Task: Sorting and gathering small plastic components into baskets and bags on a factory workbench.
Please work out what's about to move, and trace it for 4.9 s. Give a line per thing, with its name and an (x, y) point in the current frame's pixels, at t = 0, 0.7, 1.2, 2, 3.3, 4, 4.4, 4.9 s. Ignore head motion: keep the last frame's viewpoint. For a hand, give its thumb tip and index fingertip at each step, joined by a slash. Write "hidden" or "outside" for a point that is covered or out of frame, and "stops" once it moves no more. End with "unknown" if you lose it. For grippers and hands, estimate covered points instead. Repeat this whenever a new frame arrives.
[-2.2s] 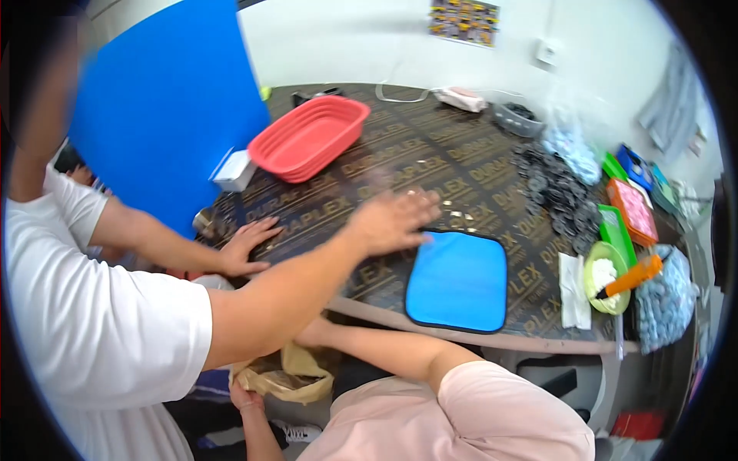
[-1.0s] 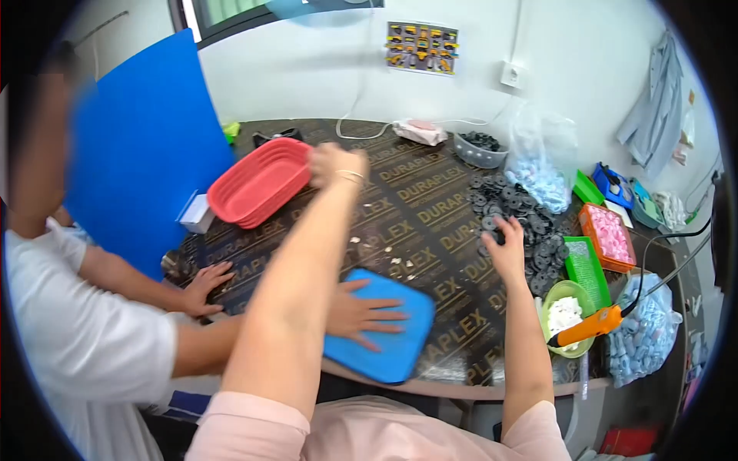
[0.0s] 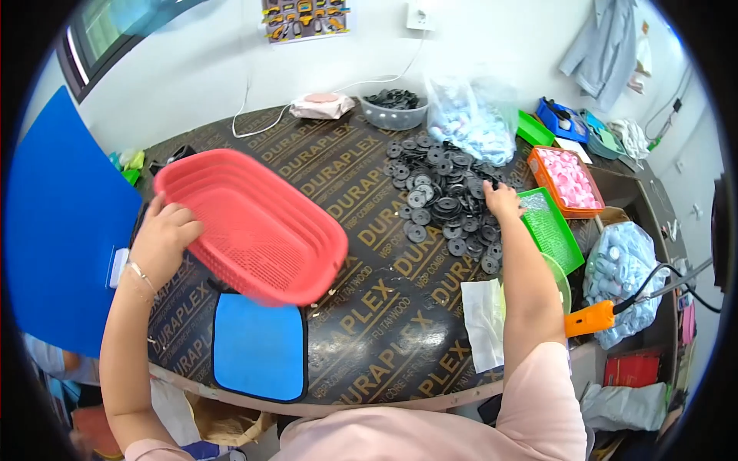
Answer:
red plastic basket: (251, 227) (371, 167) (377, 163) (376, 161) (263, 188) stops
bunch of black plastic discs: (447, 196) (447, 196) (401, 164) (386, 172) (270, 188) stops
left hand: (182, 238)/(194, 234) (359, 108)/(360, 111) (364, 112)/(362, 112) (339, 115)/(336, 115) (400, 168)/(390, 155) (330, 206)/(326, 194) (385, 216)/(376, 195) (346, 177)/(341, 165)
right hand: (486, 182)/(502, 184) (494, 166)/(495, 173) (383, 147)/(382, 148) (375, 157)/(386, 140) (392, 173)/(397, 156) (375, 181)/(374, 178) (423, 207)/(438, 201) (355, 178)/(358, 169)

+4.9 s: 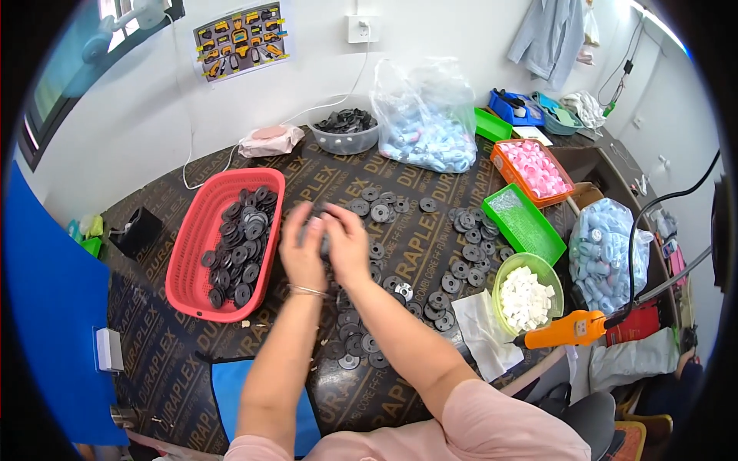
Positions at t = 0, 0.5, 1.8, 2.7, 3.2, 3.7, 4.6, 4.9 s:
left hand: (318, 221)/(311, 207) (261, 231)/(239, 207) (202, 232)/(205, 233) (333, 285)/(333, 270) (326, 297)/(329, 274) (325, 289)/(331, 272) (313, 296)/(316, 288) (315, 312)/(318, 305)
right hand: (327, 218)/(329, 207) (364, 192)/(376, 173) (246, 218)/(247, 209) (333, 244)/(331, 239) (340, 243)/(334, 241) (346, 251)/(345, 246) (381, 240)/(384, 234) (385, 211)/(390, 204)

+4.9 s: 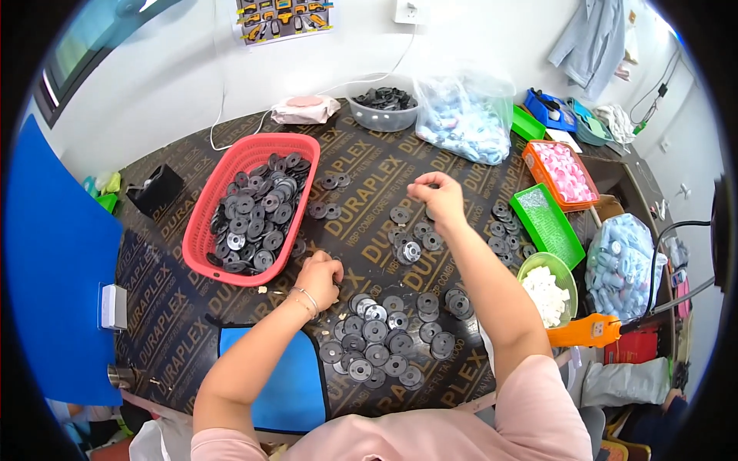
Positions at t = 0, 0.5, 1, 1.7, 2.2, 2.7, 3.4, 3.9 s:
handful of black plastic discs: (374, 339) (374, 339) (374, 339) (386, 323) (333, 247) hidden hidden hidden
left hand: (329, 285)/(334, 278) (249, 245)/(242, 224) (349, 370)/(329, 291) (354, 375)/(376, 297) (327, 268)/(324, 231) (292, 285)/(285, 250) (313, 266)/(313, 246) (272, 231)/(270, 207)
right hand: (412, 190)/(418, 184) (458, 211)/(460, 208) (429, 216)/(426, 200) (410, 356)/(396, 288) (320, 272)/(324, 209) (364, 238)/(369, 182) (343, 223)/(343, 212) (277, 164)/(276, 135)

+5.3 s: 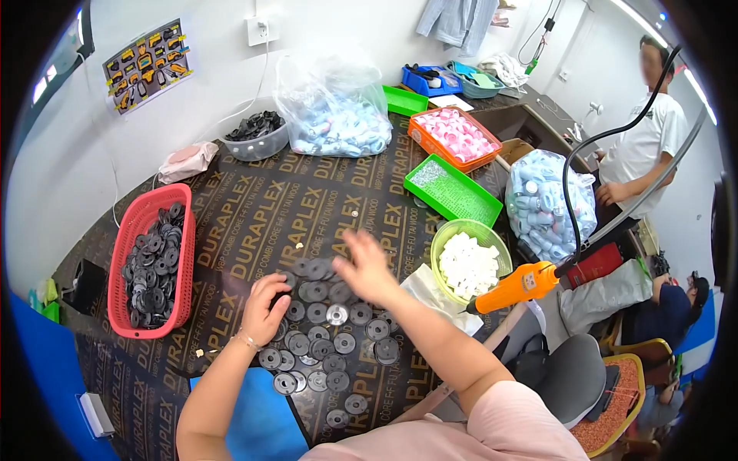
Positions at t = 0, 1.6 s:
left hand: (287, 299)/(287, 290) (295, 221)/(289, 213)
right hand: (344, 258)/(356, 235) (476, 195)/(472, 192)

